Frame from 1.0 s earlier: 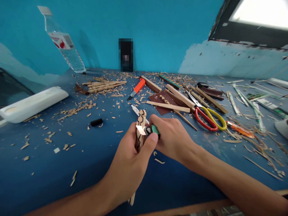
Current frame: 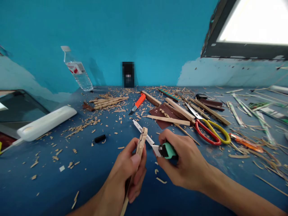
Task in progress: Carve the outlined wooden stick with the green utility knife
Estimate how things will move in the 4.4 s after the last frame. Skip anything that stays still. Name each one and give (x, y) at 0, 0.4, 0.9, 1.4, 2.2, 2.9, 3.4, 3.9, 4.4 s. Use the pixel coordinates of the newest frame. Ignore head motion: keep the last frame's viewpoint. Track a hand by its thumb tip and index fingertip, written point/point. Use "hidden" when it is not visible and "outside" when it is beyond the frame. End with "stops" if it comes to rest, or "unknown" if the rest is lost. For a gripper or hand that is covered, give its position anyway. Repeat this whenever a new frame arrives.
wooden stick with black outline: (137, 157) (139, 159) (142, 160) (140, 154) (138, 163) (148, 156) (143, 150) (144, 159) (141, 147)
green and black utility knife: (169, 151) (161, 157) (161, 161) (157, 149) (177, 137) (176, 155) (175, 138) (163, 159) (174, 144)
left hand: (141, 148)/(146, 160) (159, 165)/(150, 160) (161, 163)/(154, 168) (154, 143)/(150, 151) (148, 151)/(143, 160) (157, 159)/(155, 164) (160, 153)/(153, 141) (163, 161)/(158, 158) (147, 150)/(144, 146)
right hand: (160, 154)/(163, 152) (161, 158)/(159, 158) (160, 159)/(157, 161) (159, 147)/(156, 145) (164, 137)/(166, 133) (159, 154)/(161, 156) (167, 139)/(164, 136) (159, 160)/(158, 158) (168, 149)/(165, 142)

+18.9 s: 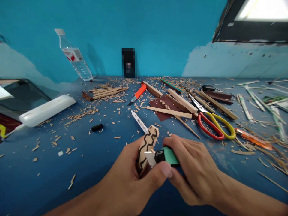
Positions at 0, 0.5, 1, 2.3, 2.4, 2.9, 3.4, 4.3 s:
wooden stick with black outline: (144, 155) (143, 148) (138, 151) (148, 152) (147, 151) (145, 148) (145, 146) (142, 154)
green and black utility knife: (170, 157) (165, 153) (166, 146) (167, 155) (165, 152) (161, 147) (166, 151) (177, 156)
left hand: (181, 162)/(163, 164) (165, 155)/(156, 161) (163, 145)/(150, 152) (171, 156)/(161, 153) (168, 153)/(159, 147) (160, 139)/(154, 149) (165, 149)/(158, 153) (146, 159)/(147, 156)
right hand: (164, 166)/(161, 151) (157, 158)/(163, 150) (157, 149)/(160, 141) (160, 160)/(163, 147) (157, 156)/(162, 146) (155, 150)/(159, 137) (159, 158)/(160, 146) (173, 157)/(168, 150)

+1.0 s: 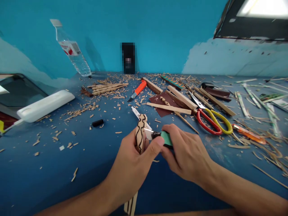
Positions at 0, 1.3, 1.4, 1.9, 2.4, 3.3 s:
wooden stick with black outline: (140, 144) (149, 145) (148, 144) (146, 141) (146, 139) (143, 147)
green and black utility knife: (166, 139) (168, 147) (165, 145) (161, 141) (166, 144) (177, 149)
left hand: (164, 138)/(151, 145) (172, 148)/(162, 146) (169, 145)/(159, 140) (161, 132)/(155, 143) (166, 141)/(159, 146) (147, 152)/(148, 150)
right hand: (158, 142)/(161, 135) (161, 152)/(163, 141) (158, 148)/(162, 140) (156, 143)/(159, 132) (160, 150)/(160, 140) (173, 150)/(168, 144)

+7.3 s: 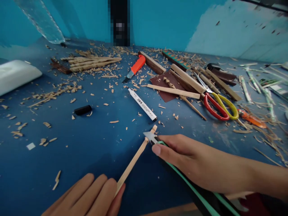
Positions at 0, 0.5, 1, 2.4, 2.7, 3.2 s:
wooden stick with black outline: hidden (141, 162) (180, 155) (170, 147) (174, 147) (171, 142)
green and black utility knife: (191, 183) (213, 155) (268, 152) (206, 148) (203, 149) (202, 150)
right hand: (154, 150)/(162, 163) (174, 117)/(178, 131) (226, 142)/(220, 125) (197, 165)/(195, 147) (195, 163)/(193, 150) (193, 166)/(188, 152)

